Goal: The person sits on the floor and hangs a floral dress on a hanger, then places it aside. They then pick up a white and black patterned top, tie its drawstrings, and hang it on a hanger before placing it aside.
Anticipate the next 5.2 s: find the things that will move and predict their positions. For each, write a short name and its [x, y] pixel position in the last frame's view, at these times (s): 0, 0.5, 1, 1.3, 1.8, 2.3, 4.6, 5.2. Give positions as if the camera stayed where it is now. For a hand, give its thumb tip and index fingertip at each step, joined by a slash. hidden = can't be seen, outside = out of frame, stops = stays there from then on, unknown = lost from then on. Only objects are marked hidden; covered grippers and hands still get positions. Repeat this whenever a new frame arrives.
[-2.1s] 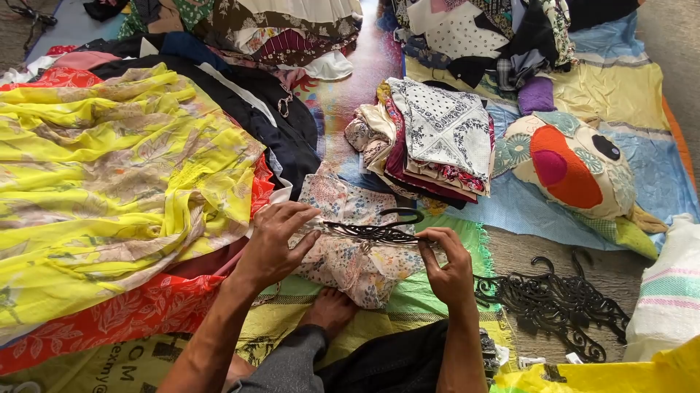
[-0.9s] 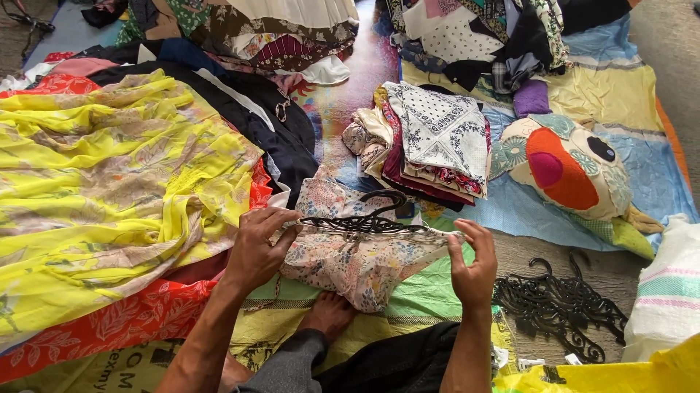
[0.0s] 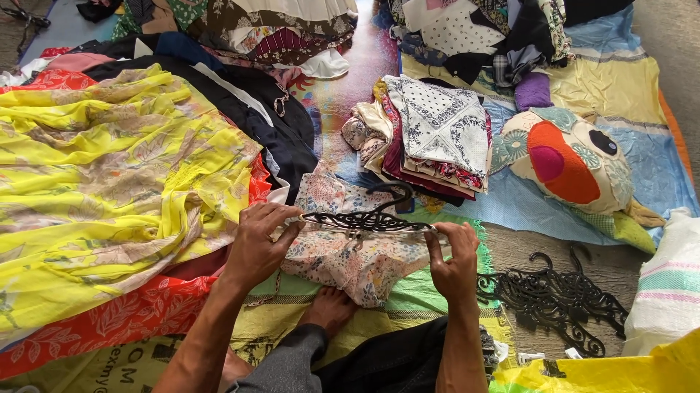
black ornate plastic hanger: [365, 221] [368, 223] [367, 224] [349, 246] [353, 249] [340, 212] outside outside
white multicolored floral dress: [352, 249] [353, 252] [347, 252] [345, 250] [343, 256] [349, 248] [144, 164] [118, 183]
left hand: [299, 226]/[304, 215] [303, 226]/[311, 219] [304, 236]/[303, 221] [320, 263]/[326, 235] [333, 262]/[334, 257] [333, 230]/[331, 221] outside outside
right hand: [427, 235]/[430, 227] [428, 238]/[431, 231] [423, 240]/[426, 236] [405, 251]/[408, 245] [409, 248]/[413, 232] [415, 242]/[423, 220] [223, 325]/[222, 334] unknown

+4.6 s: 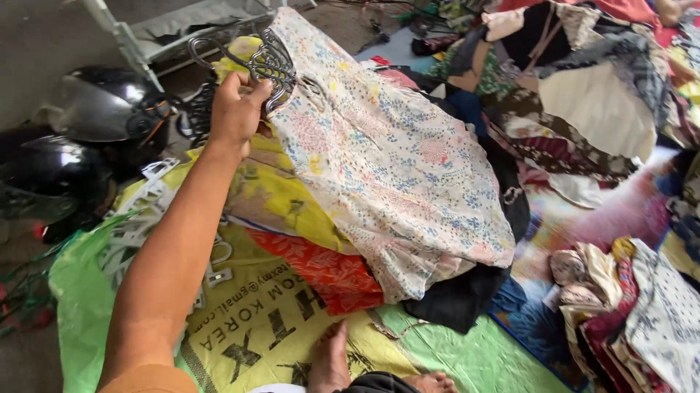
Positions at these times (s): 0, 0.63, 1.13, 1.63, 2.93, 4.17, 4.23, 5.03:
black ornate plastic hanger: [266, 66] [204, 105] [206, 105] hidden hidden hidden hidden hidden
white multicolored floral dress: [388, 169] [344, 163] [344, 165] [384, 184] stops
white and black patterned drawstring top: [662, 311] [662, 311] [662, 311] [662, 311] [687, 331] [498, 377] [498, 377] [468, 388]
left hand: [269, 79]/[256, 91] [197, 120]/[187, 120] [182, 120]/[168, 104] outside/[452, 376] outside outside outside outside

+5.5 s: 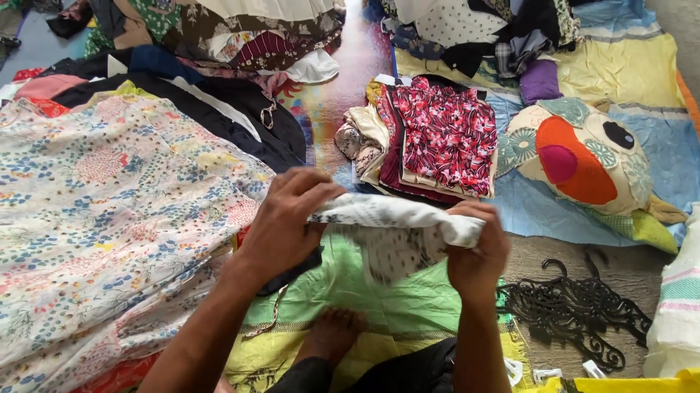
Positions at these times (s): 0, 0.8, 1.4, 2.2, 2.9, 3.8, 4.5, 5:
white and black patterned drawstring top: [396, 227] [343, 268] [345, 270] [342, 274] [341, 270] [340, 267] [339, 273] [344, 269]
left hand: [320, 223]/[339, 199] [286, 319]/[292, 319] [321, 241]/[320, 234] [334, 244]/[333, 244] [326, 254]/[325, 252] [306, 238]/[313, 235] [334, 248]/[346, 239] [335, 280]/[341, 277]
right hand: [436, 221]/[449, 219] [379, 279]/[379, 264] [398, 227]/[404, 227] [352, 263]/[348, 261] [354, 263]/[355, 262] [348, 248]/[349, 247] [349, 247]/[345, 247] [355, 246]/[351, 243]

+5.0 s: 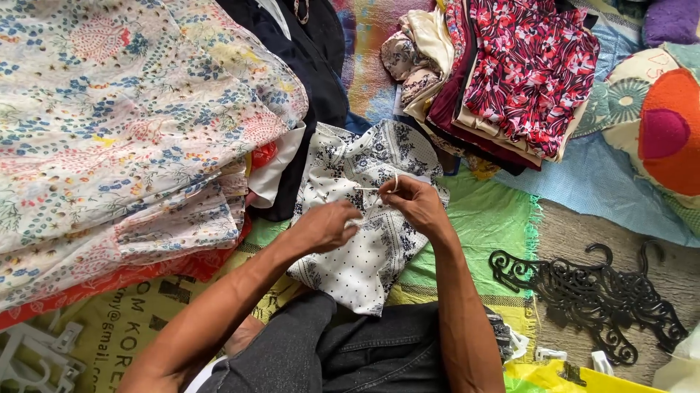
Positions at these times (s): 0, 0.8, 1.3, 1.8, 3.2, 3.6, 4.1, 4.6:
left hand: [354, 227]/[361, 224] [369, 188]/[384, 185] [336, 161]/[340, 139] [340, 168]/[346, 151] [371, 200]/[374, 189] [379, 185]/[381, 185] [350, 181]/[351, 193] [361, 191]/[361, 194]
right hand: [384, 196]/[379, 191] [382, 192]/[376, 191] [393, 202]/[392, 198] [399, 211]/[400, 210] [399, 183]/[398, 193] [379, 196]/[381, 183] [373, 196]/[375, 190] [373, 199]/[374, 193]

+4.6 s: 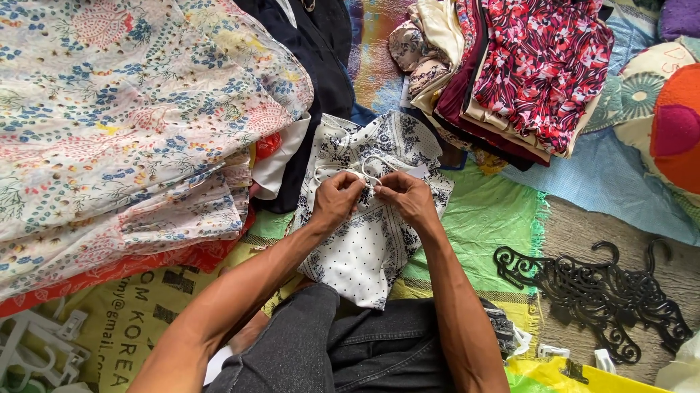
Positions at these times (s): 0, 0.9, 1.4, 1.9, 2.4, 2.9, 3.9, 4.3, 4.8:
left hand: [364, 184]/[364, 187] [374, 186]/[374, 185] [374, 184]/[375, 186] [354, 172]/[361, 170] [345, 160]/[350, 153] [320, 171]/[323, 167] [336, 187]/[334, 186] stops
right hand: [376, 191]/[377, 185] [380, 189]/[379, 183] [380, 192]/[379, 187] [387, 193]/[388, 192] [387, 198]/[387, 197] [387, 194]/[386, 183] [395, 193]/[394, 184] [395, 180]/[404, 175] [395, 197]/[394, 186]

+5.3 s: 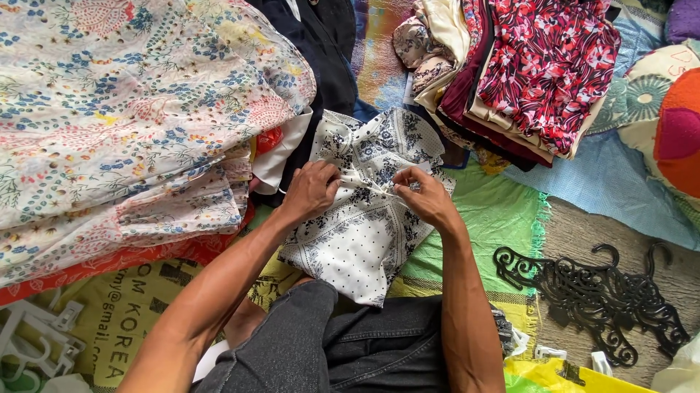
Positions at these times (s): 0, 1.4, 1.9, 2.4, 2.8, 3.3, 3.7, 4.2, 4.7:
left hand: [338, 183]/[336, 182] [385, 182]/[384, 184] [372, 156]/[373, 157] [359, 178]/[362, 192] [353, 176]/[355, 177] [369, 170]/[366, 172] [384, 173]/[386, 175] [381, 174]/[378, 178] [382, 178]/[379, 188]
right hand: [398, 193]/[394, 183] [425, 162]/[421, 152] [377, 186]/[381, 182] [383, 178]/[382, 185] [385, 175]/[383, 183] [385, 180]/[385, 188] [383, 185]/[383, 185] [384, 183]/[385, 181] [387, 186]/[385, 180]

